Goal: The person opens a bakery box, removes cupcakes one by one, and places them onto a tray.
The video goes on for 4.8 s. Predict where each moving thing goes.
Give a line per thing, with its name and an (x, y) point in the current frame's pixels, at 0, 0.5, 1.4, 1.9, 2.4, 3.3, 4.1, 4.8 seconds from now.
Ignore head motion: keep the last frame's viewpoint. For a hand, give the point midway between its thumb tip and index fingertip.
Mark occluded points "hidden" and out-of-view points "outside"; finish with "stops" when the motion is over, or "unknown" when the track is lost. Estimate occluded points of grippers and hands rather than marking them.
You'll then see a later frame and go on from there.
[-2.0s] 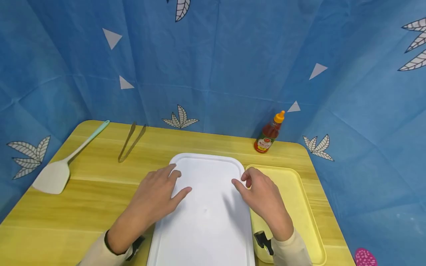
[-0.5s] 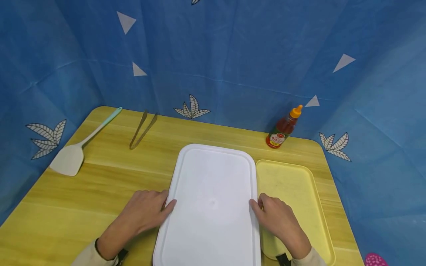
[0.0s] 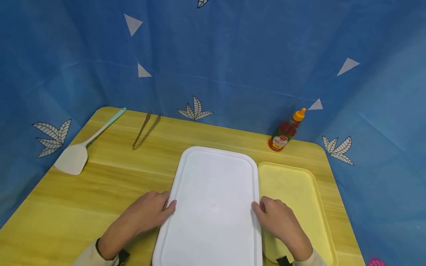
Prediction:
white plastic box lid: (214, 205) (207, 201) (164, 199) (147, 202) (130, 205) (101, 209) (96, 211) (103, 208)
left hand: (172, 204) (162, 201) (120, 202) (105, 205) (91, 205) (65, 203) (62, 196) (69, 193)
right hand: (259, 207) (254, 204) (216, 187) (198, 180) (182, 179) (161, 189) (150, 199) (150, 196)

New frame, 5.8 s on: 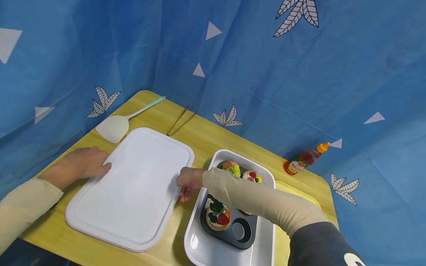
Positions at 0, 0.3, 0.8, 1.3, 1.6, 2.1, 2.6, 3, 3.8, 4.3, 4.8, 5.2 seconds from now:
cream cupcake with blueberries and strawberry: (218, 217) (218, 217) (218, 217) (218, 217) (218, 217) (218, 217) (217, 215) (216, 214) (218, 213) (222, 212) (238, 203) (263, 193)
left hand: (109, 164) (116, 162) (149, 168) (189, 182) (205, 183) (210, 181) stops
right hand: (181, 186) (186, 178) (219, 183) (232, 197) (230, 210) (225, 213) (223, 213) (222, 215) (225, 216) (228, 214) (244, 206) (266, 196)

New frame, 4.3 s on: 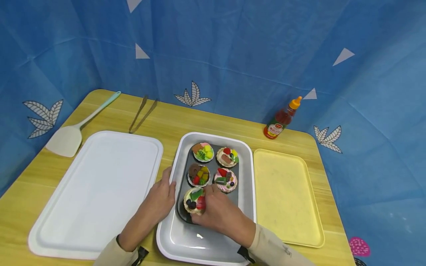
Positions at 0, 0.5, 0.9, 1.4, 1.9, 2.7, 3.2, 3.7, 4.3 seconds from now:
cream cupcake with blueberries and strawberry: (196, 201) (211, 188) (235, 171) (264, 158) (273, 154) (271, 154) stops
right hand: (200, 202) (215, 190) (237, 174) (264, 163) (273, 159) (270, 158) stops

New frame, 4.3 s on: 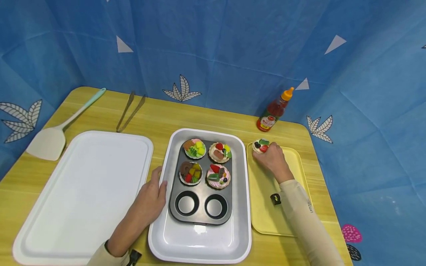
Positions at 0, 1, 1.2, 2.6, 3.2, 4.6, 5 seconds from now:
right hand: (262, 150) (265, 150) (264, 148) (218, 171) stops

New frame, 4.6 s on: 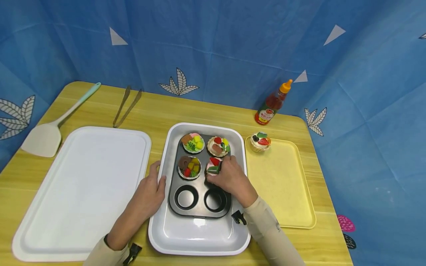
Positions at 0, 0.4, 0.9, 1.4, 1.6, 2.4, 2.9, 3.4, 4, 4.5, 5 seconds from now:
pink frosted cupcake with strawberry: (216, 168) (217, 168) (219, 166) (224, 162) (231, 160) (271, 152) (287, 148) (292, 142) stops
right hand: (217, 168) (217, 168) (219, 167) (223, 165) (230, 164) (268, 156) (283, 153) (290, 145) stops

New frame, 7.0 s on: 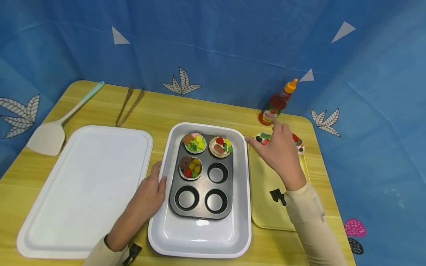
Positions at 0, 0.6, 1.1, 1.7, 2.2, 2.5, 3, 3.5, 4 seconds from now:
right hand: (261, 130) (212, 149) (192, 164) (190, 165) (192, 165) stops

